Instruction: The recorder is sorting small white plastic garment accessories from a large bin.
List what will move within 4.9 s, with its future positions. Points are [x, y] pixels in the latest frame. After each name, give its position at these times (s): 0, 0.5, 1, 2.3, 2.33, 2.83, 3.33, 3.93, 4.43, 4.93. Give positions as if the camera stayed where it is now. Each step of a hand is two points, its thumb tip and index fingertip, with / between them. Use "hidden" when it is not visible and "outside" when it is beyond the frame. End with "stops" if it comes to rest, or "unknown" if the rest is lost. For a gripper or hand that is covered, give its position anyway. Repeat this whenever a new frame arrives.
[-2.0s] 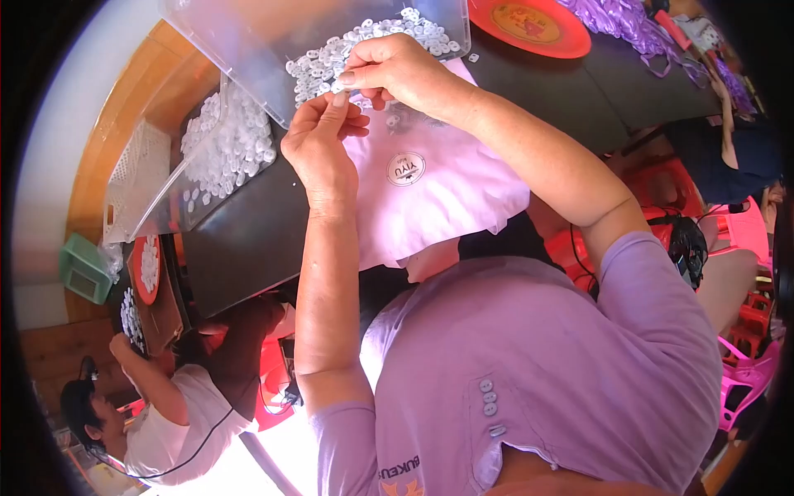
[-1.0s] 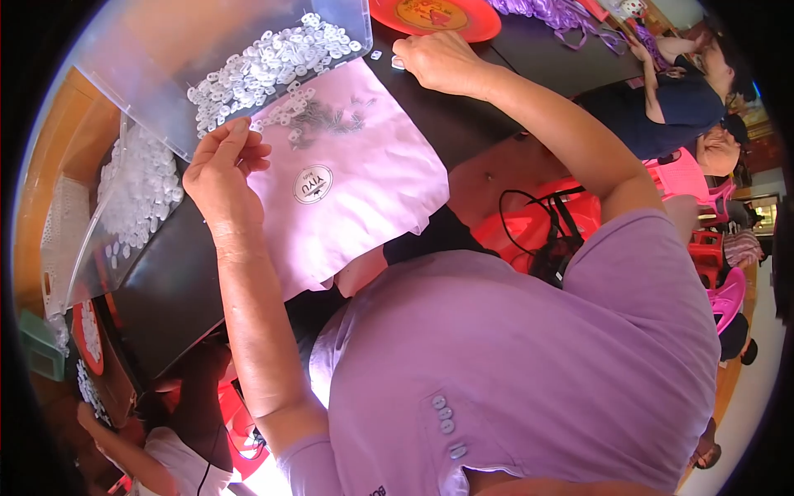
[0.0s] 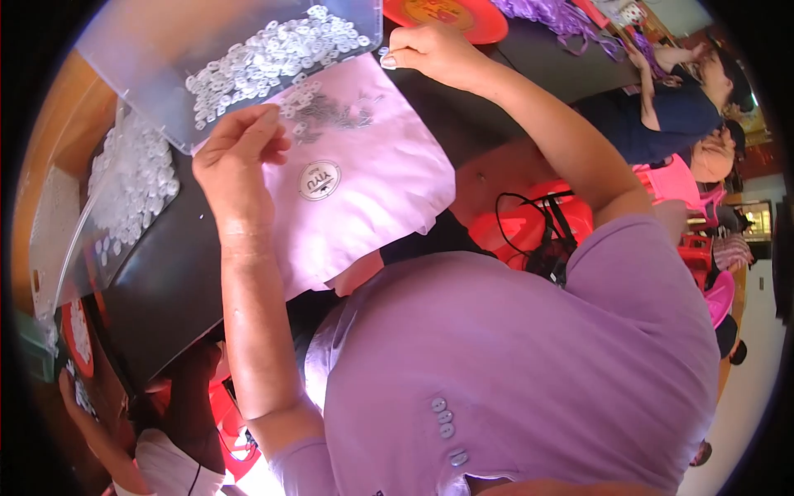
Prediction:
small white plastic cord lock: [388, 62] [309, 113] [307, 113] hidden hidden hidden hidden hidden hidden hidden
left hand: [271, 114]/[272, 108] [318, 126]/[304, 103] [321, 124]/[299, 109] [235, 165]/[224, 159] [233, 165]/[223, 160] [288, 141]/[279, 141] [260, 139]/[258, 138] [253, 135]/[245, 124] [199, 169]/[196, 164] [230, 168]/[222, 161]
right hand: [384, 60]/[403, 58] [309, 109]/[327, 119] [311, 100]/[320, 114] [303, 102]/[313, 109] [301, 103]/[313, 109] [270, 105]/[284, 107] [276, 103]/[286, 103] [271, 131]/[269, 128] [272, 132]/[280, 133] [271, 139]/[282, 139]

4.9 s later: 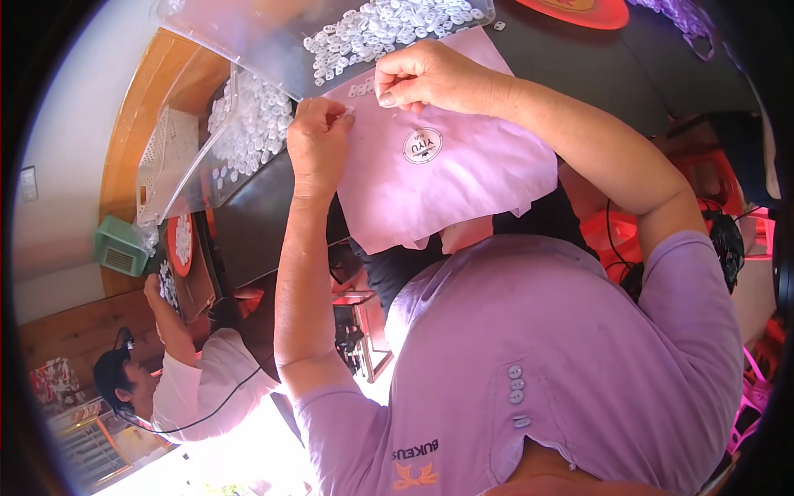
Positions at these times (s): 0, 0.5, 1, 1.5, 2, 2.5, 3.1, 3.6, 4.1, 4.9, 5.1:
small translucent plastic insert: [349, 112] [375, 77] [388, 73] [371, 70] [375, 70] [377, 70] [380, 78] [354, 81] [358, 81] [331, 76] [318, 76]
left hand: [349, 120]/[341, 113] [372, 86]/[366, 76] [392, 77]/[384, 76] [363, 72]/[372, 73] [374, 77]/[382, 78] [375, 76]/[381, 80] [384, 81]/[388, 87] [358, 80]/[363, 85] [358, 82]/[363, 87] [329, 81]/[339, 79] [314, 83]/[326, 76]
right hand: [384, 101]/[396, 102] [383, 67]/[388, 70] [388, 61]/[388, 60] [388, 61]/[389, 54] [393, 63]/[392, 57] [394, 63]/[394, 57] [396, 77]/[396, 76] outside/[418, 3] [420, 33]/[407, 29] [382, 69]/[378, 65] [361, 117]/[354, 117]

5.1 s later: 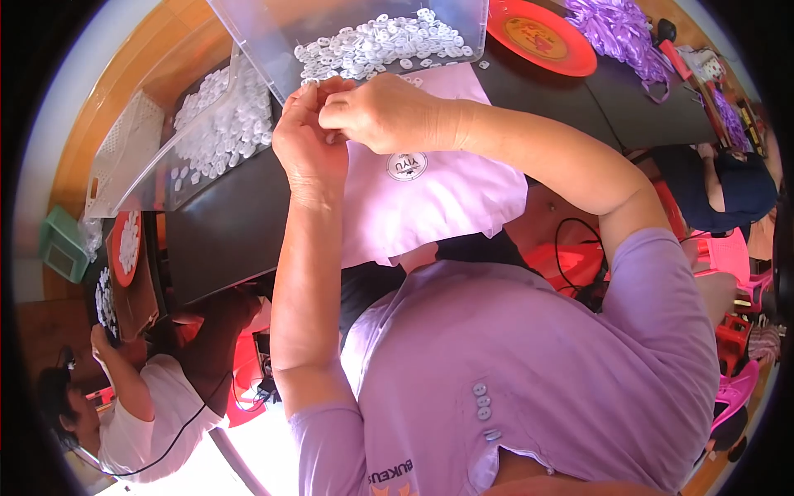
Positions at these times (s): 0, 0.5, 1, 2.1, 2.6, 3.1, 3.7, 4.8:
small white plastic cord lock: hidden [331, 131] [370, 69] [364, 80] [363, 79] [493, 84] [490, 82] [418, 116]
small translucent plastic insert: [310, 83] [306, 84] [350, 84] hidden hidden hidden hidden hidden
left hand: [305, 90]/[318, 86] [302, 94]/[314, 87] [351, 90]/[354, 90] [358, 89]/[365, 94] [360, 87]/[367, 94] [359, 91]/[363, 95] [366, 96]/[369, 99] [426, 130]/[411, 111]
right hand: [346, 131]/[339, 130] [333, 129]/[325, 123] [379, 63]/[361, 60] [367, 80]/[370, 89] [370, 75]/[373, 84] [493, 83]/[506, 79] [502, 87]/[506, 89] [423, 113]/[435, 126]

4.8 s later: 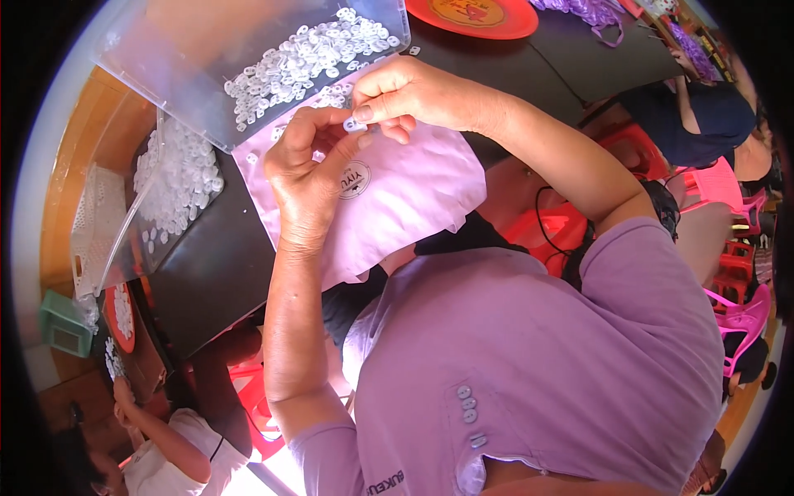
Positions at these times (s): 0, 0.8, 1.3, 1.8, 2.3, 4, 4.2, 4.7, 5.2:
left hand: [366, 136]/[345, 121] [100, 178]/[89, 179] [270, 183]/[264, 179] [276, 188]/[271, 184] [390, 182]/[387, 177] [251, 168]/[246, 163] [253, 167]/[246, 163] [252, 169]/[244, 170] [256, 168]/[246, 171]
right hand: [358, 121]/[375, 130] [525, 132]/[529, 119] [521, 151]/[522, 131] [540, 146]/[535, 140] [439, 151]/[437, 143] [321, 177]/[311, 179] [320, 177]/[313, 177] stops

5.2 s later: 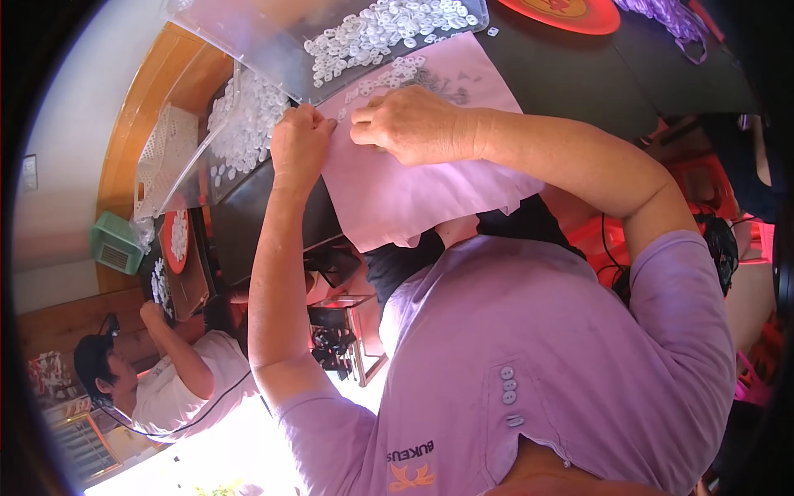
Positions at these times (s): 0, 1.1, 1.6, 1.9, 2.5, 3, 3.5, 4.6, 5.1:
left hand: [327, 124]/[318, 126] [357, 86]/[364, 87] [360, 89]/[366, 91] [362, 89]/[367, 95] [358, 89]/[364, 95] [358, 87]/[364, 94] [362, 87]/[367, 96] [374, 87]/[376, 93] [356, 84]/[361, 84]
right hand: [381, 142]/[377, 139] [375, 76]/[373, 72] [374, 74]/[375, 68] [375, 78]/[376, 72] [369, 82]/[372, 80] [371, 77]/[374, 72] [374, 76]/[373, 74] [365, 79]/[370, 84] [374, 74]/[365, 73]

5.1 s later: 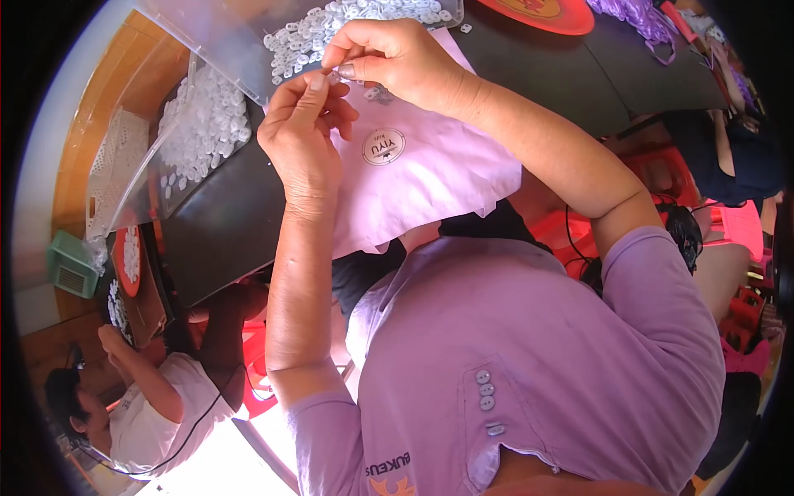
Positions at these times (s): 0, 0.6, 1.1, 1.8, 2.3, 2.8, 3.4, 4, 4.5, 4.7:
small white plastic cord lock: hidden hidden hidden hidden hidden hidden hidden hidden [367, 24] [344, 39]
left hand: [322, 78]/[326, 79] [322, 83]/[325, 80] [323, 83]/[332, 88] [331, 83]/[339, 89] [328, 88]/[338, 91] [332, 88]/[340, 94] [321, 90]/[331, 94] [327, 92]/[336, 95] [327, 88]/[332, 94] [321, 84]/[324, 90]
right hand: [341, 68]/[332, 66] [346, 68]/[326, 60] [343, 70]/[326, 62] [341, 68]/[342, 64] [338, 76]/[341, 81] [338, 83]/[344, 88] [387, 17]/[380, 12] [387, 34]/[382, 26] [370, 25]/[366, 22] [352, 34]/[345, 39]

